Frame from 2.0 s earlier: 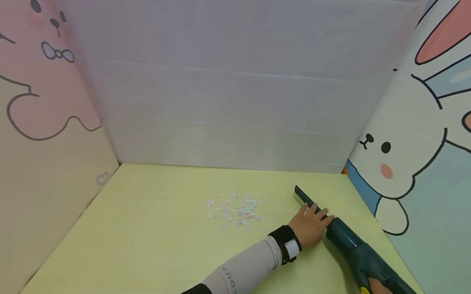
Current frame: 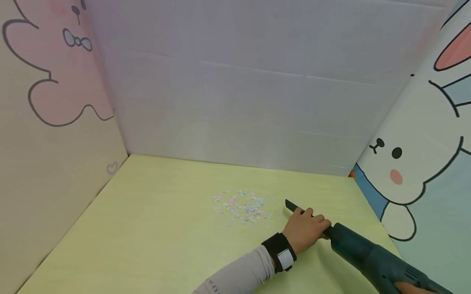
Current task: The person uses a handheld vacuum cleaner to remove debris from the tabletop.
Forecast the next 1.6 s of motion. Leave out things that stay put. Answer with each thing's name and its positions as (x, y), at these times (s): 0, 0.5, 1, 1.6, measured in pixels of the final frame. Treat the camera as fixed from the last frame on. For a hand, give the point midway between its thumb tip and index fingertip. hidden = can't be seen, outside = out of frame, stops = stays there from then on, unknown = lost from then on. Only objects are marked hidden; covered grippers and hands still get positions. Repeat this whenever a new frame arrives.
dark green handheld vacuum cleaner: (368, 256) (360, 250) (351, 246) (346, 239)
left hand: (326, 231) (316, 226) (307, 225) (303, 223)

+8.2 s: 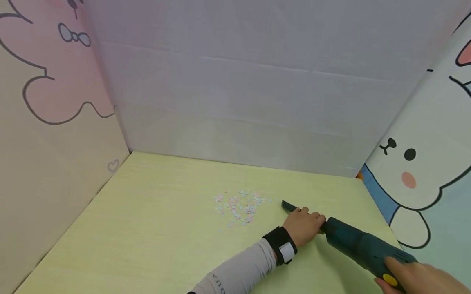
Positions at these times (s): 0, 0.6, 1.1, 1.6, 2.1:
dark green handheld vacuum cleaner: (362, 247) (348, 237) (338, 233) (335, 227) (332, 227)
left hand: (320, 225) (309, 219) (302, 217) (300, 212) (296, 213)
right hand: (381, 285) (368, 271) (356, 265) (350, 260) (349, 260)

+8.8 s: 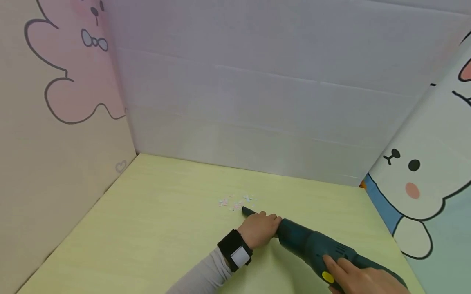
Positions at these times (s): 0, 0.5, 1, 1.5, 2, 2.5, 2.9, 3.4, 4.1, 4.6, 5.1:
dark green handheld vacuum cleaner: (313, 245) (303, 242) (320, 243) (312, 233) (314, 235) (328, 232) (318, 225) (307, 224) (300, 219) (297, 221) (291, 226)
left hand: (277, 229) (268, 228) (285, 228) (279, 219) (281, 221) (296, 217) (287, 213) (278, 211) (274, 205) (270, 207) (260, 213)
right hand: (323, 282) (315, 275) (330, 279) (323, 265) (326, 267) (337, 264) (327, 255) (317, 252) (307, 247) (303, 248) (299, 255)

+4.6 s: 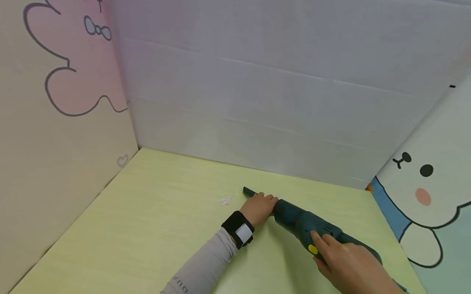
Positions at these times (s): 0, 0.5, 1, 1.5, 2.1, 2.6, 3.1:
dark green handheld vacuum cleaner: (304, 224) (297, 229) (291, 235) (315, 247) (301, 237) (306, 242) (319, 253)
left hand: (275, 208) (265, 214) (257, 221) (278, 229) (267, 221) (268, 228) (277, 237)
right hand: (310, 253) (306, 260) (301, 266) (327, 285) (311, 271) (319, 276) (333, 282)

